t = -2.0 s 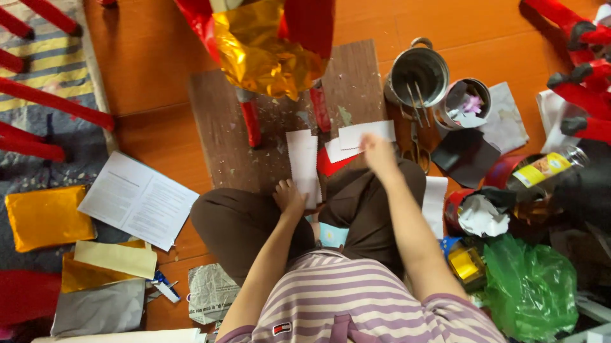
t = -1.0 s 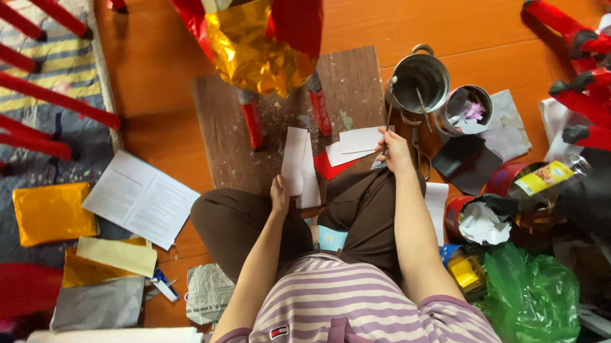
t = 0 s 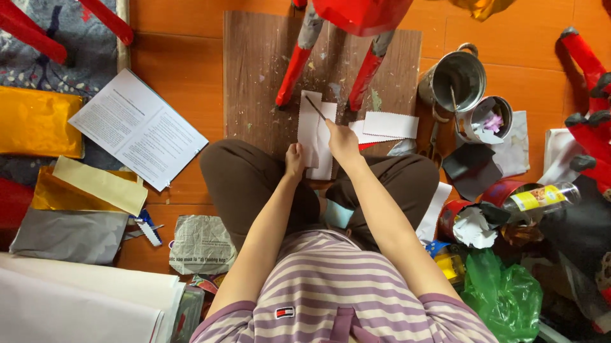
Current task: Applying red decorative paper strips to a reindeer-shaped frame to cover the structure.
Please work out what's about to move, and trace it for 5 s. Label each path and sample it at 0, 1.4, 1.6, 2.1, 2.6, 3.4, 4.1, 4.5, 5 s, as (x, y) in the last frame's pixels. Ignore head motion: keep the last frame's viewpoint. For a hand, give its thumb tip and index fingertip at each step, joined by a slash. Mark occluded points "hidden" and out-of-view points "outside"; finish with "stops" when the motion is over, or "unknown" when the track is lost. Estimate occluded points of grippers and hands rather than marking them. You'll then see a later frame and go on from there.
thin glue applicator stick: (320, 113) (337, 164) (327, 123) (335, 115) (319, 115) (389, 126) (514, 147) stops
red paper strip with white back: (309, 129) (307, 126) (308, 128) (310, 129) (308, 131) (329, 128) (351, 131) (375, 149) hidden
left hand: (297, 142)/(302, 145) (304, 146)/(305, 144) (304, 149)/(307, 147) (306, 147)/(303, 145) (308, 148)/(310, 148) (313, 122)/(320, 119) (310, 128)/(301, 89) (358, 176)/(361, 138) unknown
right hand: (332, 129)/(329, 130) (349, 187)/(344, 173) (335, 146)/(333, 132) (340, 142)/(339, 129) (331, 139)/(327, 129) (365, 129)/(357, 131) (414, 119)/(412, 122) (453, 129)/(448, 133) unknown

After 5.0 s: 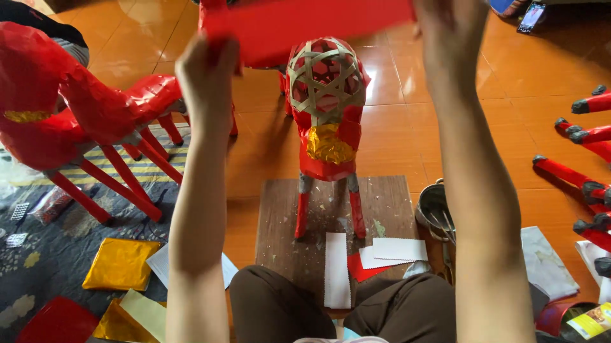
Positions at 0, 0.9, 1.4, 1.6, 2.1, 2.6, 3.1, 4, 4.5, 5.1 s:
red paper strip with white back: (310, 23) (320, 32) (323, 33) (320, 33) (308, 37) (298, 45) (272, 63) (271, 73) hidden hidden
left hand: (236, 49)/(235, 49) (269, 71)/(281, 56) (271, 74)/(286, 63) (279, 77)/(294, 69) (297, 81)/(300, 67) (294, 83)/(285, 64) (285, 113)/(276, 77) (290, 114)/(280, 84) (303, 194)/(292, 173) (314, 202)/(315, 187)
right hand: (418, 7)/(421, 20) (376, 67)/(359, 60) (373, 74)/(353, 67) (368, 78)/(353, 73) (358, 83)/(353, 78) (355, 104)/(345, 87) (337, 112)/(321, 91) (345, 134)/(328, 102) (327, 78)/(331, 76) unknown

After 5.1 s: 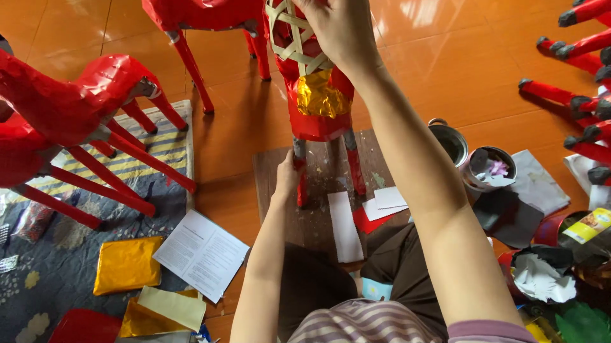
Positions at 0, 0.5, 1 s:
left hand: (302, 168)/(300, 152) (301, 173)/(284, 155) (336, 248)/(318, 239)

